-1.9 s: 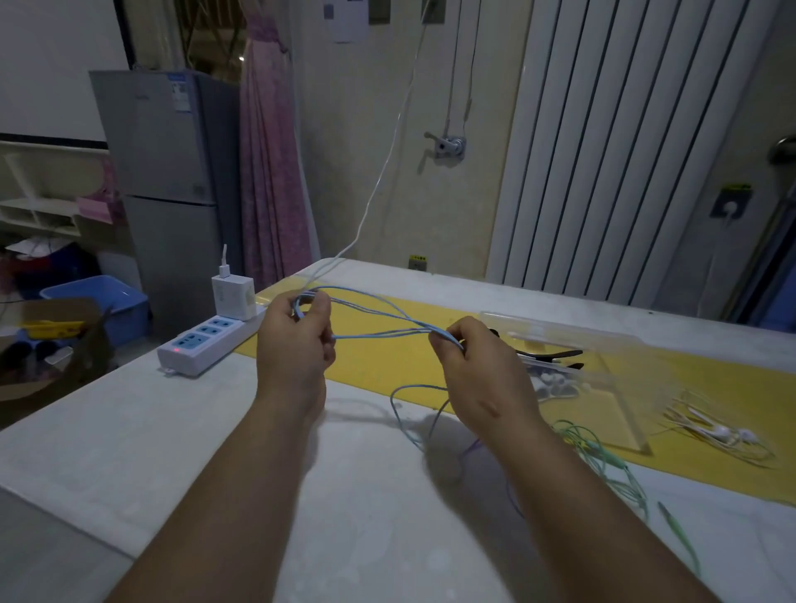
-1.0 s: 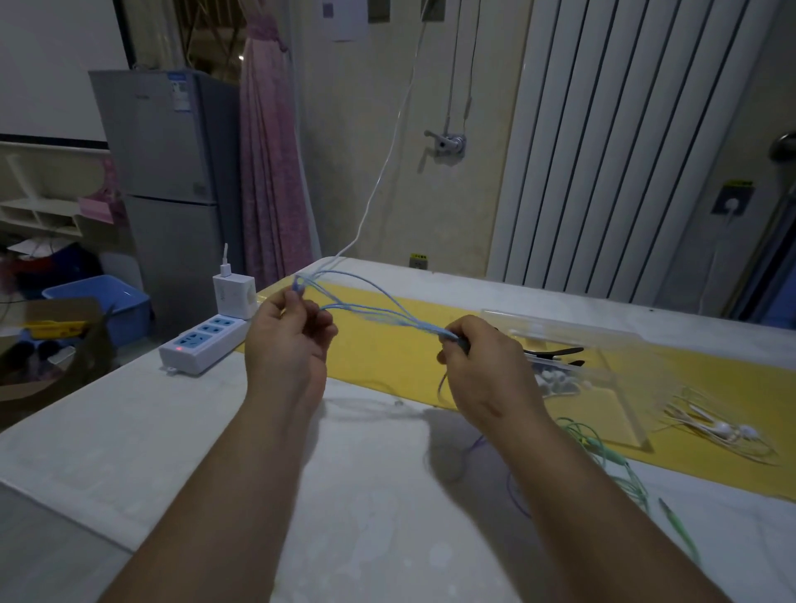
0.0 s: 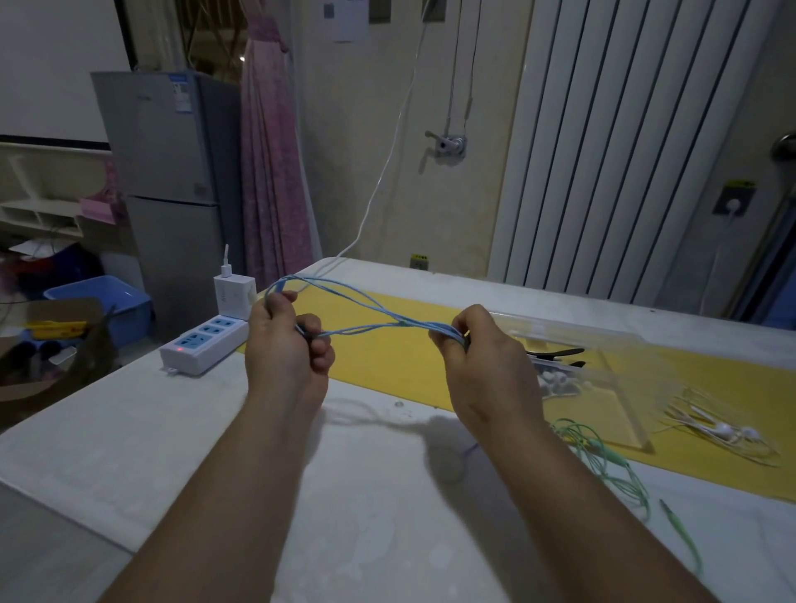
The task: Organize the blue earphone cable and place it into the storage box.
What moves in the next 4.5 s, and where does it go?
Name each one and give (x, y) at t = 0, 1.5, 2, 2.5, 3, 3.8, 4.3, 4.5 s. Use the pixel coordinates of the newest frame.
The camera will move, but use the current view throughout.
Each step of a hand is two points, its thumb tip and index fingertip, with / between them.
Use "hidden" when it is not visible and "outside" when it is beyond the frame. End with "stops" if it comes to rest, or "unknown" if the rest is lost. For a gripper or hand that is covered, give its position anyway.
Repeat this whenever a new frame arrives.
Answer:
blue earphone cable: (371, 313) (376, 325) (367, 339) (362, 356) (364, 370) (396, 396) (417, 380) (414, 384)
left hand: (278, 291)/(299, 296) (292, 335)/(291, 338) (272, 310)/(285, 315) (262, 303)/(293, 300) (291, 293)/(312, 322) (381, 334)/(373, 358) (398, 337)/(396, 363) (400, 341)/(397, 367)
right hand: (435, 321)/(451, 335) (480, 332)/(483, 357) (451, 336)/(477, 371) (426, 350)/(452, 384) (423, 341)/(443, 379) (432, 333)/(428, 336) (431, 330)/(428, 341) (432, 331)/(422, 338)

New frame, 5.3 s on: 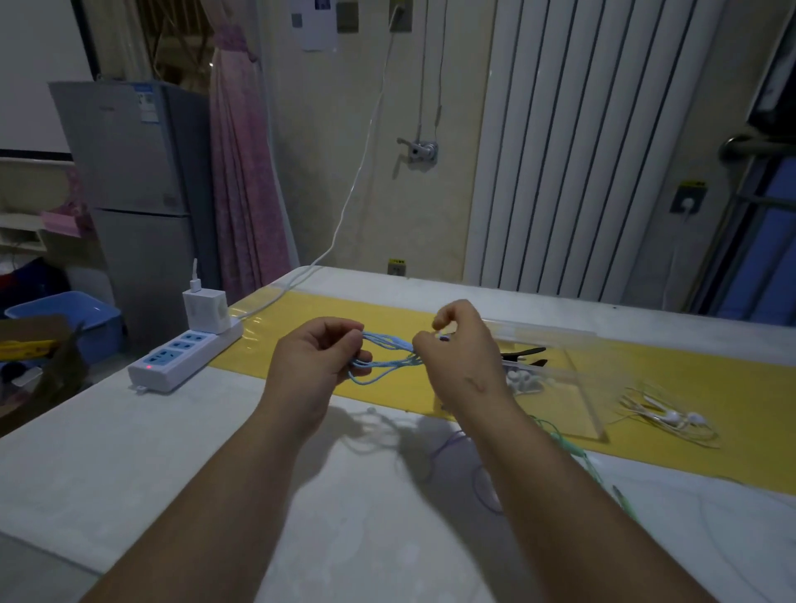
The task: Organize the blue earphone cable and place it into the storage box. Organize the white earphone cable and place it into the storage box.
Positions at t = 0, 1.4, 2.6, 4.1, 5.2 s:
blue earphone cable: (386, 353) (437, 452) (512, 487) (553, 506) (770, 596)
left hand: (357, 337)/(362, 329) (422, 403)/(434, 403) (464, 427)/(477, 426) (460, 426)/(475, 429) outside
right hand: (424, 332)/(433, 331) (451, 434)/(448, 428) (508, 461)/(508, 463) (538, 414)/(525, 428) outside

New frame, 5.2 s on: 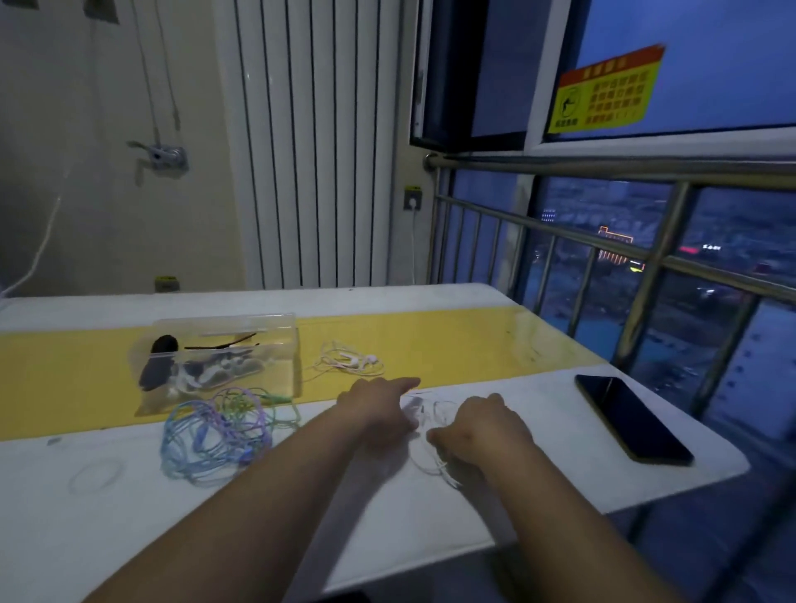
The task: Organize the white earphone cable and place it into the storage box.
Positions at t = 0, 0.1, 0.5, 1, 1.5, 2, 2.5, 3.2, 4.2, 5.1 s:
white earphone cable: (429, 435) (430, 435) (429, 437) (431, 435) (413, 351) (414, 349) (350, 315) (96, 345) (27, 456) (8, 482)
left hand: (414, 420)/(416, 373) (415, 417)/(409, 376) (401, 412)/(396, 380) (412, 405)/(415, 398) (430, 437)/(435, 399) (395, 364)/(397, 372) (330, 303)/(333, 300) (91, 341)/(91, 339) (34, 421)/(36, 428) outside
right hand: (430, 430)/(467, 420) (442, 432)/(455, 429) (457, 434)/(469, 411) (448, 396)/(449, 406) (431, 324)/(415, 325) (448, 325)/(433, 320) (385, 301)/(373, 293) (156, 327)/(128, 325) (90, 396)/(86, 406) (72, 422)/(77, 389)

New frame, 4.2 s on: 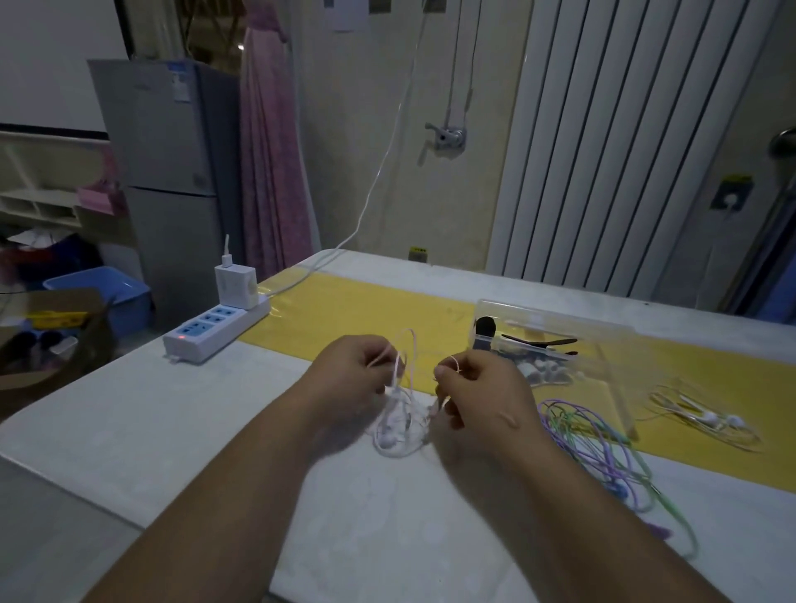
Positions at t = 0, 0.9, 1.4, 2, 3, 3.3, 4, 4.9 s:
white earphone cable: (402, 410) (388, 429) (391, 441) (403, 415) (412, 425) (420, 424) (402, 416) (395, 409)
left hand: (394, 373)/(397, 381) (354, 341)/(372, 332) (371, 355)/(366, 325) (332, 294)/(348, 314) (368, 321)/(371, 343) (371, 342)/(381, 362) (308, 286)/(326, 296) (298, 296)/(312, 299)
right hand: (442, 367)/(438, 375) (421, 385)/(423, 353) (439, 359)/(439, 354) (437, 368)/(438, 377) (455, 335)/(438, 346) (465, 337)/(443, 346) (454, 345)/(449, 359) (440, 371)/(441, 367)

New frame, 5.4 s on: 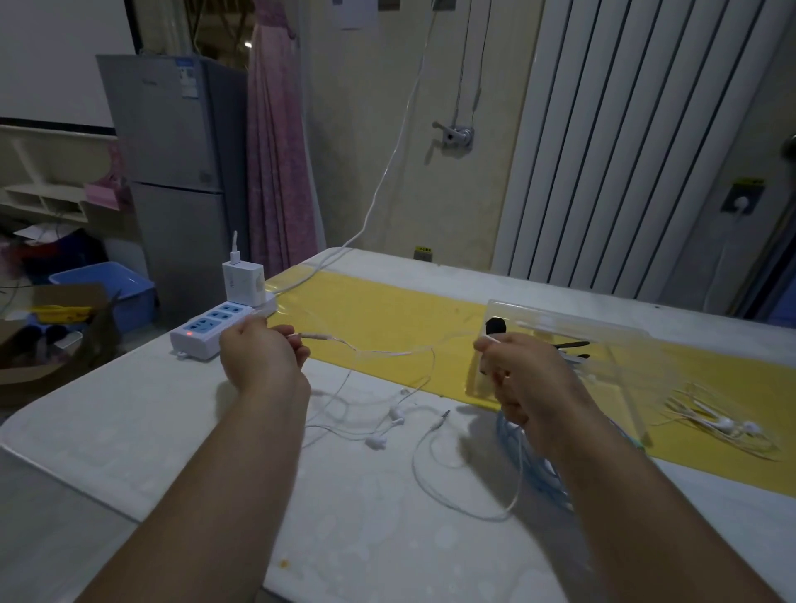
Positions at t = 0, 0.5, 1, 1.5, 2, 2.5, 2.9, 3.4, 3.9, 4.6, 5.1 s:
white earphone cable: (404, 404) (407, 410) (405, 381) (414, 362) (412, 373) (422, 397) (417, 374) (421, 402) (432, 391) (428, 358) (428, 389)
left hand: (259, 321)/(270, 315) (342, 318)/(348, 324) (365, 310)/(380, 318) (330, 314)/(316, 318) (321, 309)/(329, 334) (324, 334)/(305, 337) (325, 330)/(324, 328) (310, 327)/(328, 303) (429, 366)/(436, 360) (375, 316)/(371, 320) (422, 366)/(427, 352)
right hand: (480, 358)/(488, 375) (504, 319)/(500, 360) (435, 341)/(421, 370) (464, 336)/(447, 347) (486, 323)/(471, 332) (472, 373)/(479, 399) (463, 347)/(460, 374) (466, 347)/(458, 375) (445, 347)/(436, 371) (475, 326)/(463, 333) (460, 332)/(449, 345)

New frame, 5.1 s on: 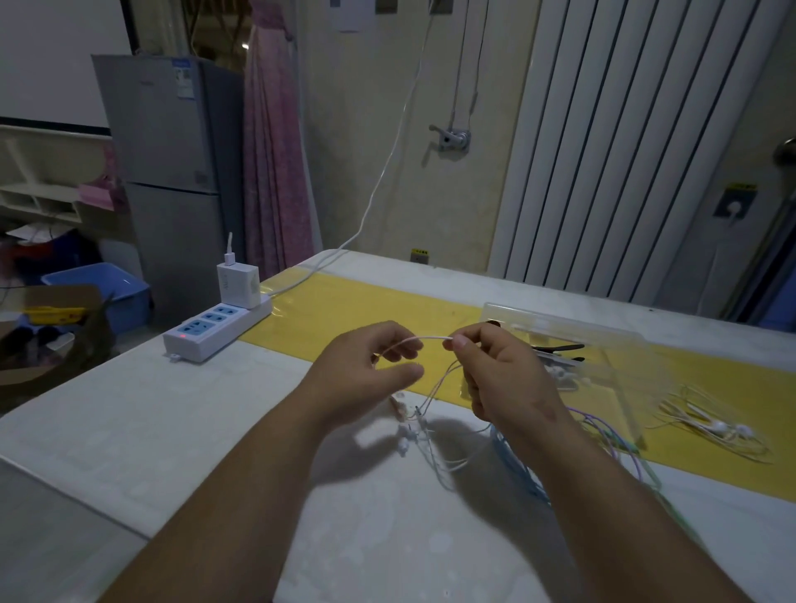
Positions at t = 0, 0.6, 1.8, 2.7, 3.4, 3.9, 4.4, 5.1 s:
white earphone cable: (423, 392) (417, 341) (412, 364) (430, 329) (434, 300) (406, 313) (411, 341) (398, 355)
left hand: (417, 369)/(422, 355) (369, 327)/(359, 329) (400, 356)/(405, 363) (392, 328)/(366, 358) (393, 340)/(394, 344) (396, 341)/(393, 332) (383, 313)/(392, 337) (342, 307)/(348, 320)
right hand: (455, 335)/(444, 348) (463, 333)/(449, 345) (451, 336)/(438, 349) (491, 320)/(492, 348) (515, 313)/(492, 323) (444, 364)/(435, 355) (418, 376)/(412, 394) (426, 386)/(413, 398)

